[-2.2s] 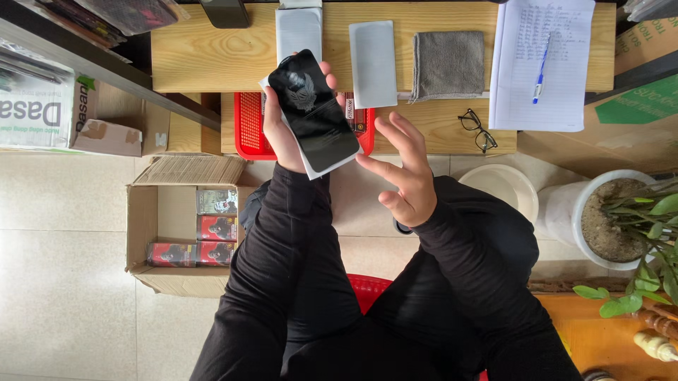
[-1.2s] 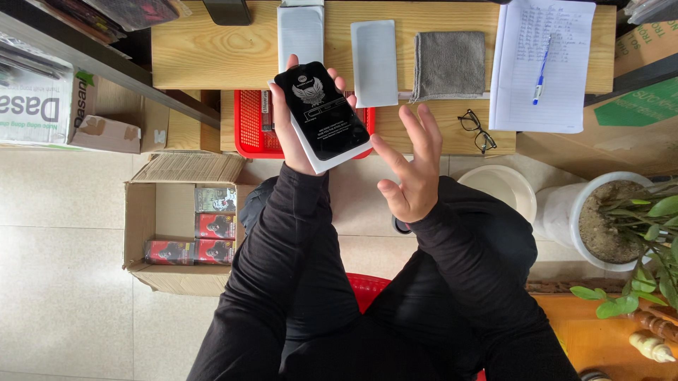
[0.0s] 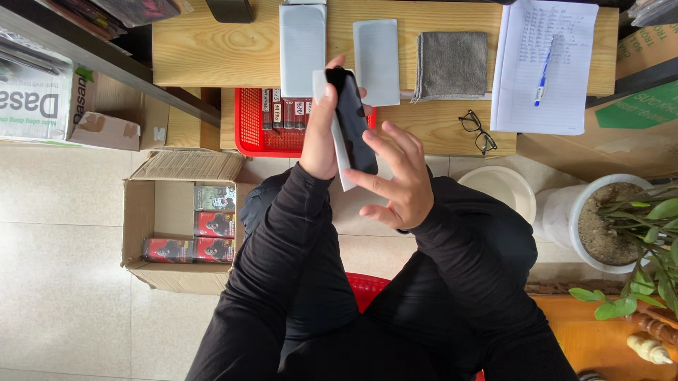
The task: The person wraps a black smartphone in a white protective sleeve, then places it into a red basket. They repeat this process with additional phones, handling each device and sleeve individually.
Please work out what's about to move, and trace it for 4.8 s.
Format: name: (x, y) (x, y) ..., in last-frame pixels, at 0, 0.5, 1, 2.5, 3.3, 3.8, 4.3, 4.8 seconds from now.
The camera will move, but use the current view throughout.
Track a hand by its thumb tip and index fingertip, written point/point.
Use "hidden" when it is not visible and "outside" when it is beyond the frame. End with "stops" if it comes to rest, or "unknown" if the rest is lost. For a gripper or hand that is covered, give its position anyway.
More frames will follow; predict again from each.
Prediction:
black glass screen protector: (352, 121) (393, 159) (384, 143) (422, 130) (425, 127) stops
white protective sleeve: (335, 133) (378, 164) (373, 146) (374, 144) (372, 142) (371, 141) (371, 139) (365, 119)
left hand: (328, 92)/(345, 64) (400, 147)/(410, 101) (396, 130)/(384, 77) (380, 114)/(398, 119) (378, 112)/(400, 117) (377, 107)/(397, 115) (375, 101)/(398, 115) (356, 97)/(371, 116)
right hand: (367, 219)/(346, 178) (411, 169)/(394, 124) (384, 151)/(400, 103) (454, 139)/(411, 109) (459, 129)/(410, 110) (455, 134)/(416, 109) (449, 132)/(413, 106) (457, 124)/(407, 106)

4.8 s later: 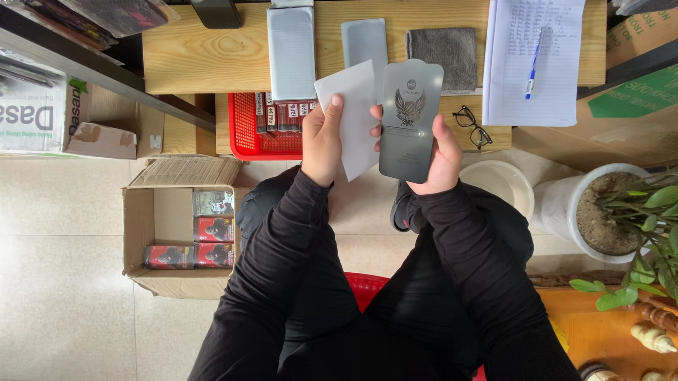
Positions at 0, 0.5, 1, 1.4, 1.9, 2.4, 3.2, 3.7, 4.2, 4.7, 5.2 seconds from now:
black glass screen protector: (410, 121) (463, 104) (465, 100) (409, 110) hidden hidden hidden hidden hidden hidden hidden
white protective sleeve: (352, 119) (368, 108) (383, 120) (378, 127) (381, 146) (369, 135) (379, 129) (393, 144) (393, 153) (391, 147) (374, 152)
left hand: (342, 96)/(358, 115) (367, 117)/(369, 115) (369, 135)/(382, 119) (385, 131)/(389, 126) (388, 130)/(383, 126) (359, 107)/(357, 111) (364, 114)/(360, 132) (390, 132)/(377, 147) (394, 141)/(380, 152) (385, 133)/(371, 149) (362, 111)/(363, 132)
right hand: (443, 119)/(393, 104) (494, 107)/(496, 78) (477, 101)/(531, 73) (422, 121)/(450, 80) (397, 134)/(401, 113) (365, 164)/(367, 164) (368, 144)/(369, 166) (444, 105)/(425, 129) (412, 117)/(422, 143) (438, 94)/(437, 132) (397, 124)/(393, 149)

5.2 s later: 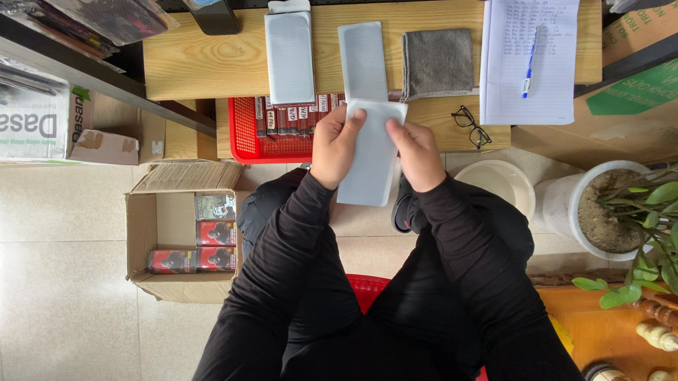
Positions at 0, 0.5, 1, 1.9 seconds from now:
white protective sleeve: (372, 152) (334, 126) (350, 111) (370, 129)
left hand: (359, 112)/(361, 133) (291, 88)/(303, 104) (343, 98)/(347, 110) (375, 133)/(362, 123)
right hand: (394, 125)/(390, 150) (352, 166)/(352, 190) (360, 158)/(359, 181) (436, 98)/(423, 107)

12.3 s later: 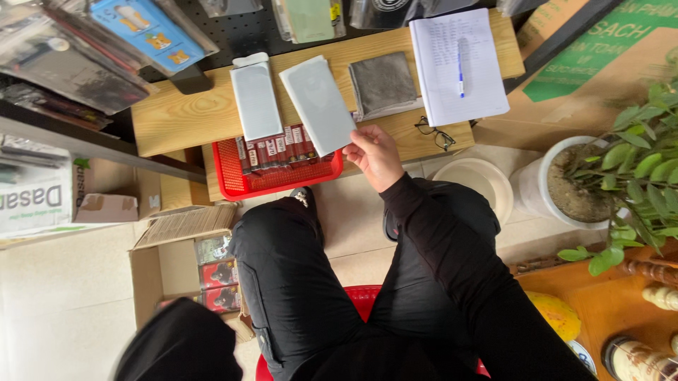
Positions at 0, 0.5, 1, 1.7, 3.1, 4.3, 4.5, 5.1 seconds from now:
black glass screen protector: hidden hidden hidden hidden (403, 108) (329, 164) (318, 159) (180, 207)
white protective sleeve: (319, 106) (325, 94) (303, 119) (310, 145) (364, 191) (306, 168) (294, 163) (150, 185)
right hand: (352, 138)/(357, 139) (357, 135)/(362, 136) (343, 157)/(347, 150) (317, 184)/(321, 193) (452, 81)/(417, 62) (357, 124)/(344, 120) (361, 122)/(359, 131) (378, 171)/(373, 156)

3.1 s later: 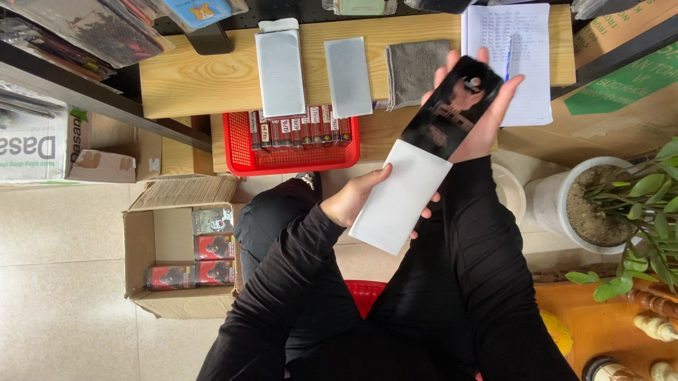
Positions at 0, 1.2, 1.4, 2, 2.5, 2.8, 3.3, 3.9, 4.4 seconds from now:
black glass screen protector: (453, 108) (365, 161) (354, 154) (190, 180) (191, 222) (191, 243) (365, 139) (353, 149) (312, 125)
white protective sleeve: (400, 197) (338, 161) (327, 155) (159, 153) (228, 273) (158, 233) (335, 103) (326, 115) (290, 135)
left hand: (389, 171)/(437, 182) (337, 133)/(385, 141) (327, 126)/(373, 132) (173, 172)/(191, 157) (231, 277)/(223, 275) (175, 236)/(179, 229) (326, 110)/(353, 105) (325, 122)/(362, 119) (280, 104)/(328, 94)
right hand: (517, 87)/(481, 58) (401, 119)/(387, 113) (405, 117)/(400, 126) (413, 174)/(411, 157) (522, 222)/(527, 236) (522, 204)/(524, 213) (396, 129)/(403, 80) (364, 180)/(344, 133) (340, 228)/(315, 193)

